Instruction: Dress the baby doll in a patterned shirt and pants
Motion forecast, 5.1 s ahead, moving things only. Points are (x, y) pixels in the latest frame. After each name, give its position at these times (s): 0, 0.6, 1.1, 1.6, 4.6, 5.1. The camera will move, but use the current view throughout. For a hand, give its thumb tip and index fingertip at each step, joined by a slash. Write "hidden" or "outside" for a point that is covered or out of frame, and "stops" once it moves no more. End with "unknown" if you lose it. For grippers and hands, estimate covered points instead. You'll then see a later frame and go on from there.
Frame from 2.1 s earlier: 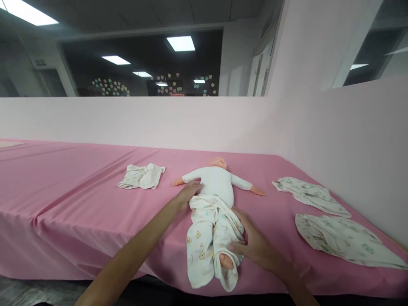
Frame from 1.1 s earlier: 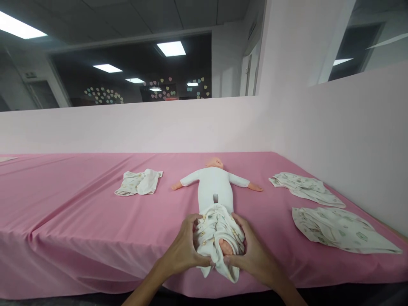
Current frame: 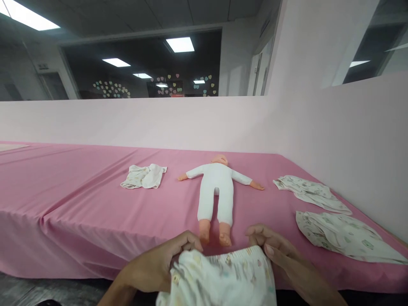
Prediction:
white baby pants with yellow print: (220, 281) (222, 237) (225, 228) (233, 227) (118, 199) (118, 199)
white baby shirt with green print: (312, 192) (312, 192) (312, 192) (312, 192) (255, 156) (222, 191)
left hand: (186, 302)/(201, 254) (198, 207)/(215, 193) (224, 181)/(228, 157) (225, 239)/(197, 171) (211, 174)/(208, 160) (211, 177)/(212, 178)
right hand: (260, 239)/(247, 236) (270, 204)/(256, 193) (249, 184)/(240, 169) (243, 181)/(236, 161) (251, 130)/(257, 130) (243, 151)/(260, 163)

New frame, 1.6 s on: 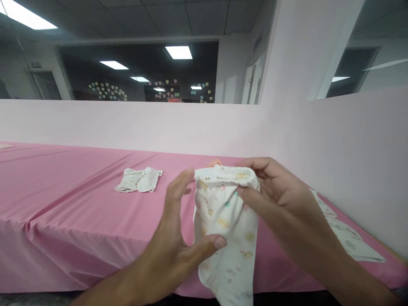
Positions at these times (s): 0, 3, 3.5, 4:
white baby pants with yellow print: (228, 229) (113, 203) stops
white baby shirt with green print: (324, 206) (249, 161) (219, 194) (216, 219)
left hand: (221, 237)/(196, 174) (207, 178)/(205, 165) (208, 180)/(208, 181) (171, 197)/(174, 194)
right hand: (237, 183)/(231, 165) (245, 137)/(250, 137) (238, 157)/(253, 168) (278, 187)/(292, 198)

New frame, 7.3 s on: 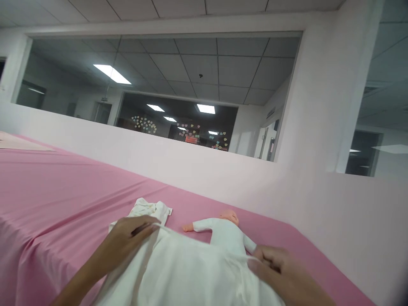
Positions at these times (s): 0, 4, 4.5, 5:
baby doll: (227, 238) (223, 253) (223, 245) (223, 238)
white baby shirt with green print: (188, 274) (191, 255) (187, 251) (191, 253)
right hand: (243, 245)/(259, 264) (231, 235)/(234, 233) (193, 226)/(196, 221) unknown

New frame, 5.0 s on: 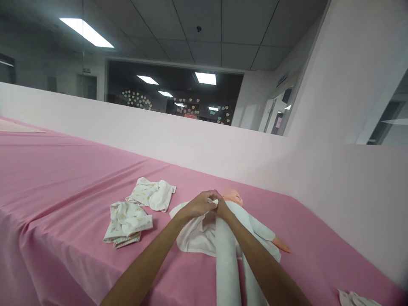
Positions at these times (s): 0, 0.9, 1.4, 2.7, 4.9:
baby doll: (237, 219) (233, 233) (226, 225) (235, 235) (229, 238)
white baby shirt with green print: (200, 231) (203, 238) (195, 222) (251, 249) (239, 250)
left hand: (216, 206)/(223, 200) (225, 205)/(227, 204) (266, 242)/(267, 231) (279, 232)/(272, 226) (211, 205)/(210, 210)

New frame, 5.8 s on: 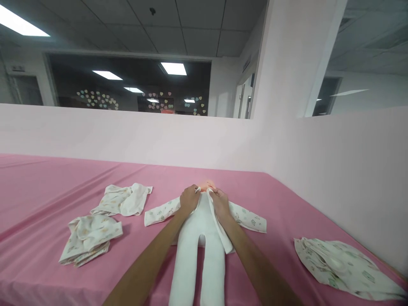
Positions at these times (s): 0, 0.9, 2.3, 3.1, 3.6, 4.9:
white baby shirt with green print: (221, 221) (220, 221) (214, 217) (207, 199) (203, 199) (203, 201)
left hand: (198, 190)/(199, 191) (202, 190)/(202, 195) (202, 192)/(201, 195) (196, 200)/(197, 201) (198, 201)/(199, 208) (202, 201)/(201, 208)
right hand: (209, 189)/(208, 192) (205, 191)/(204, 192) (205, 195)/(204, 190) (211, 203)/(210, 203) (206, 202)/(204, 203) (206, 210)/(203, 198)

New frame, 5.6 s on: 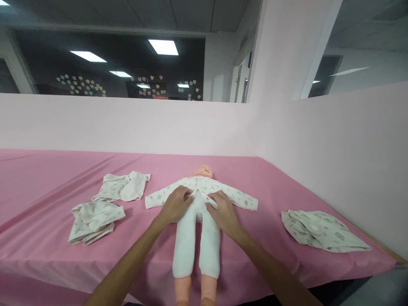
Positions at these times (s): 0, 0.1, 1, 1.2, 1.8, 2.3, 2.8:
left hand: (193, 195)/(192, 196) (186, 198)/(187, 200) (181, 195)/(181, 199) (183, 197)/(187, 199) (197, 202)/(199, 207) (198, 203)/(199, 209) (198, 199)/(197, 206)
right hand: (209, 202)/(207, 196) (212, 205)/(210, 204) (211, 202)/(213, 206) (210, 202)/(209, 207) (207, 197)/(201, 200) (205, 204)/(197, 203) (204, 210)/(196, 203)

